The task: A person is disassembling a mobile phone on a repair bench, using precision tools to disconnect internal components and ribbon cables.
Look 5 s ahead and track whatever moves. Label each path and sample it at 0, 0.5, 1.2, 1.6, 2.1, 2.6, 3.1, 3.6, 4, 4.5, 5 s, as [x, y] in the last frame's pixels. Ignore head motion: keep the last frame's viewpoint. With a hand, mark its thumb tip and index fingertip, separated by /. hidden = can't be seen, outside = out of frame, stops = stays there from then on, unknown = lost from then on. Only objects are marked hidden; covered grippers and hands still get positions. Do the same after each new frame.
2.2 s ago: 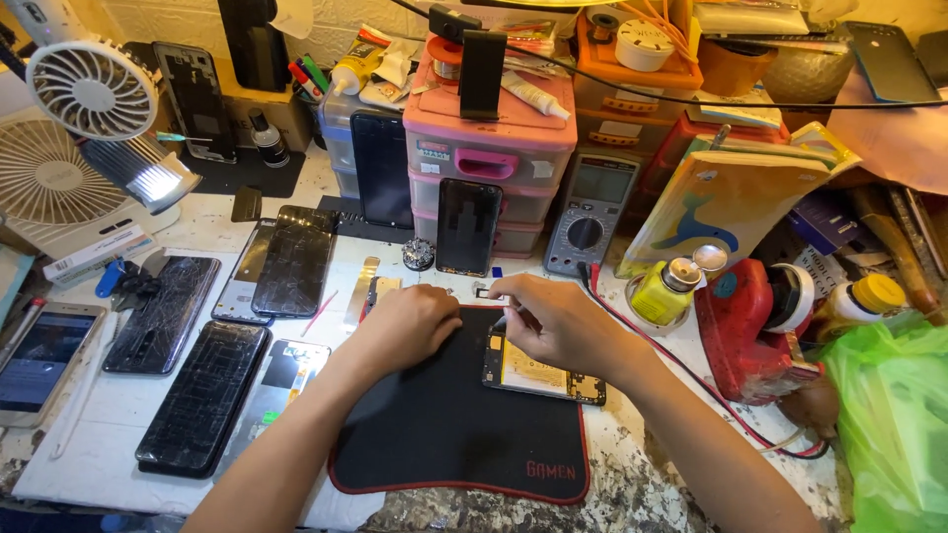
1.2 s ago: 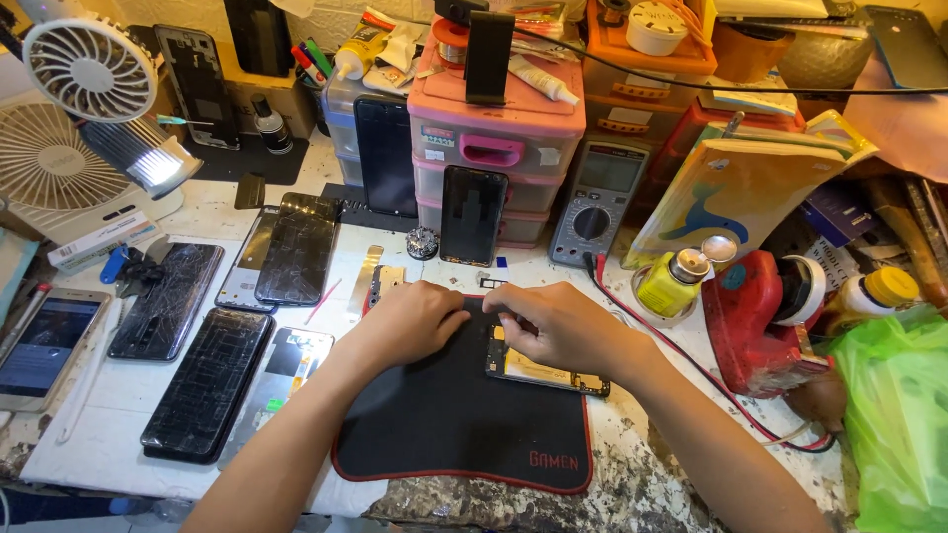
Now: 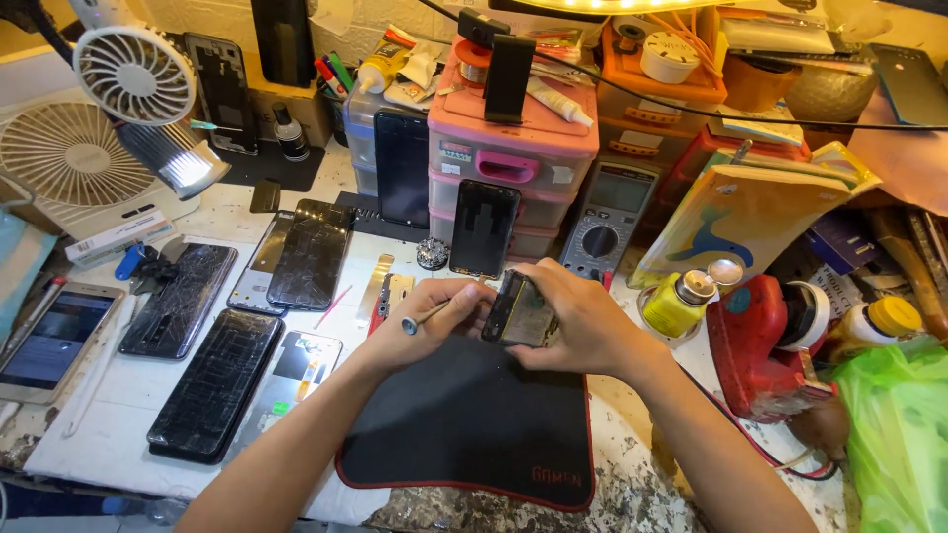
opened phone with exposed battery: [524, 311] [520, 295] [512, 278] [530, 249] [574, 247] [541, 276] [525, 372] stops
slim metal precision screwdriver: [431, 312] [432, 308] [429, 298] [422, 303] [471, 339] [469, 339] [411, 262] [459, 283] [479, 287] [505, 293] [512, 319]
left hand: [482, 285]/[505, 307] [487, 284]/[506, 287] [479, 284]/[481, 283] [483, 283]/[476, 278] [493, 318]/[495, 317] [488, 308]/[490, 299] [446, 257]/[463, 262] [473, 312]/[472, 299] [498, 339]/[484, 338] [484, 318]/[494, 309] [418, 258]/[427, 248]
right hand: [511, 349]/[507, 270] [514, 326]/[522, 250] [515, 304]/[544, 215] [535, 269]/[561, 307] [600, 236]/[584, 254] [566, 257]/[548, 268] [498, 378]/[497, 342] [513, 389]/[520, 320] [487, 319]/[475, 293] [491, 312]/[498, 284] [500, 328]/[509, 310]

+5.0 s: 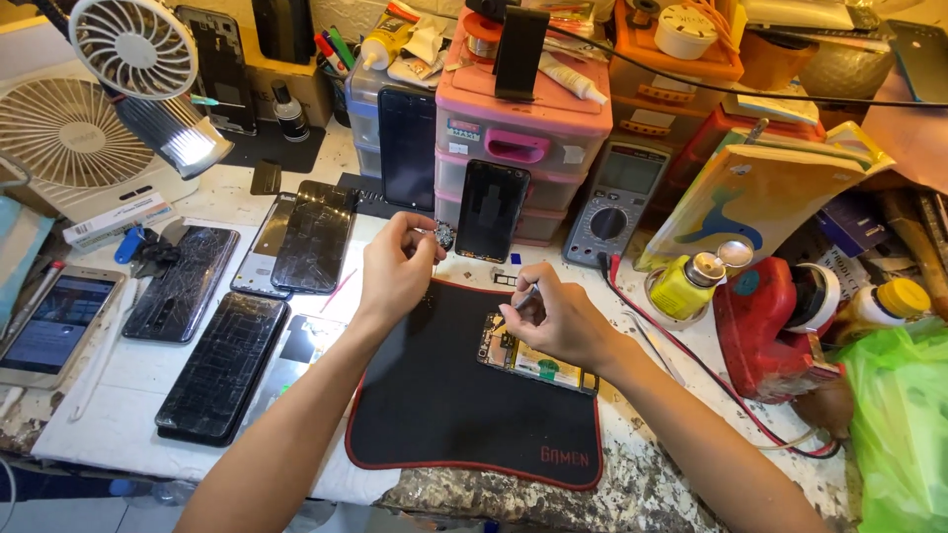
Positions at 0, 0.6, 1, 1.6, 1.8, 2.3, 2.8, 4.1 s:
slim metal precision screwdriver: [521, 302] [515, 300] [504, 299] [502, 299] [503, 302] hidden hidden [506, 304]
left hand: [426, 240]/[435, 230] [466, 305]/[470, 298] [474, 359]/[485, 311] [474, 362]/[485, 309] [472, 360]/[483, 308] [496, 324]/[497, 317] [500, 327]/[495, 320] [443, 313]/[456, 285]
right hand: [509, 311]/[518, 293] [501, 311]/[508, 294] [497, 315]/[497, 299] [500, 309]/[491, 295] [492, 312]/[491, 292] [488, 318]/[479, 265] [492, 313]/[486, 276] [512, 306]/[498, 290]

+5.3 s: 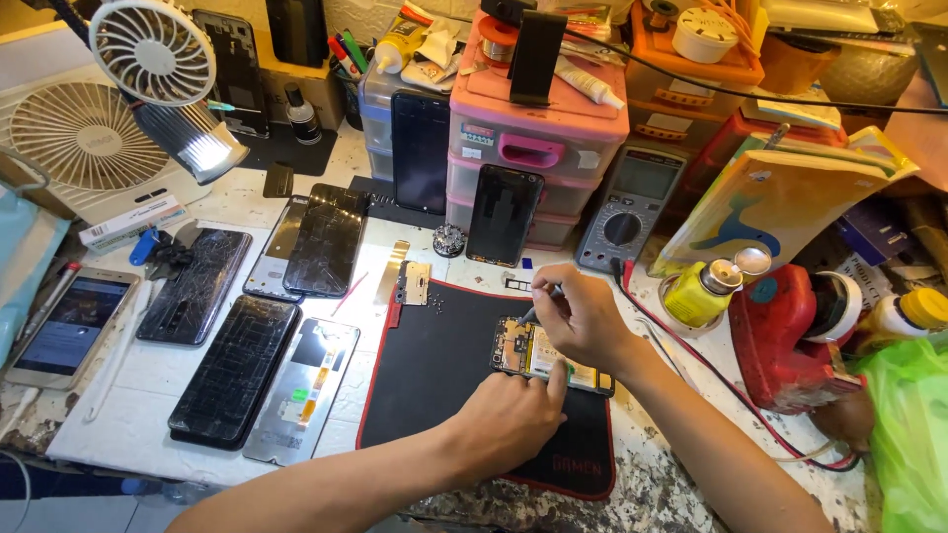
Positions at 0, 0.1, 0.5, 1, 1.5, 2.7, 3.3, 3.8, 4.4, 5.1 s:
slim metal precision screwdriver: [539, 305] [534, 309] [536, 309] [572, 279] [565, 289] [559, 292] [558, 295] [550, 291] [541, 286] [463, 245]
left hand: [563, 418]/[561, 359] [563, 416]/[559, 362] [561, 417]/[559, 362] [508, 304]/[501, 282] [513, 301]/[515, 296] [439, 297]/[430, 295] [458, 290]/[432, 293] [513, 318]/[518, 305] [516, 324]/[520, 273] [463, 266]/[459, 261]
right hand: [538, 294]/[537, 286] [532, 301]/[530, 297] [524, 308]/[523, 305] [590, 260]/[588, 261] [578, 270]/[579, 271] [563, 279]/[567, 277] [559, 284]/[564, 278] [515, 309]/[507, 305] [533, 284]/[553, 267] [539, 389]/[533, 303]

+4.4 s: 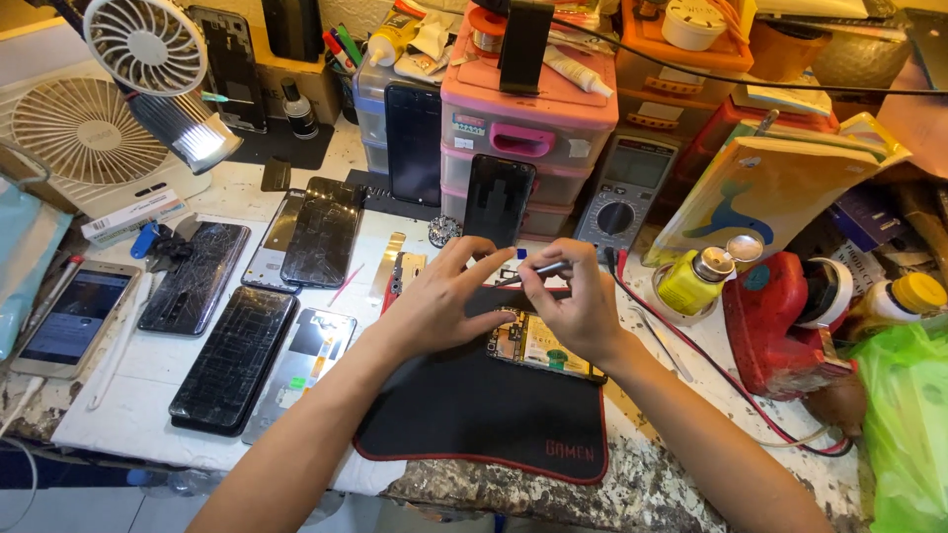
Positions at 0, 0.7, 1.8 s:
slim metal precision screwdriver: [533, 274] [458, 235] [427, 252]
left hand: [508, 312]/[513, 261] [457, 256]/[454, 252] [462, 254]/[462, 249]
right hand: [526, 272]/[544, 254] [533, 377]/[527, 292] [537, 367]/[526, 310]

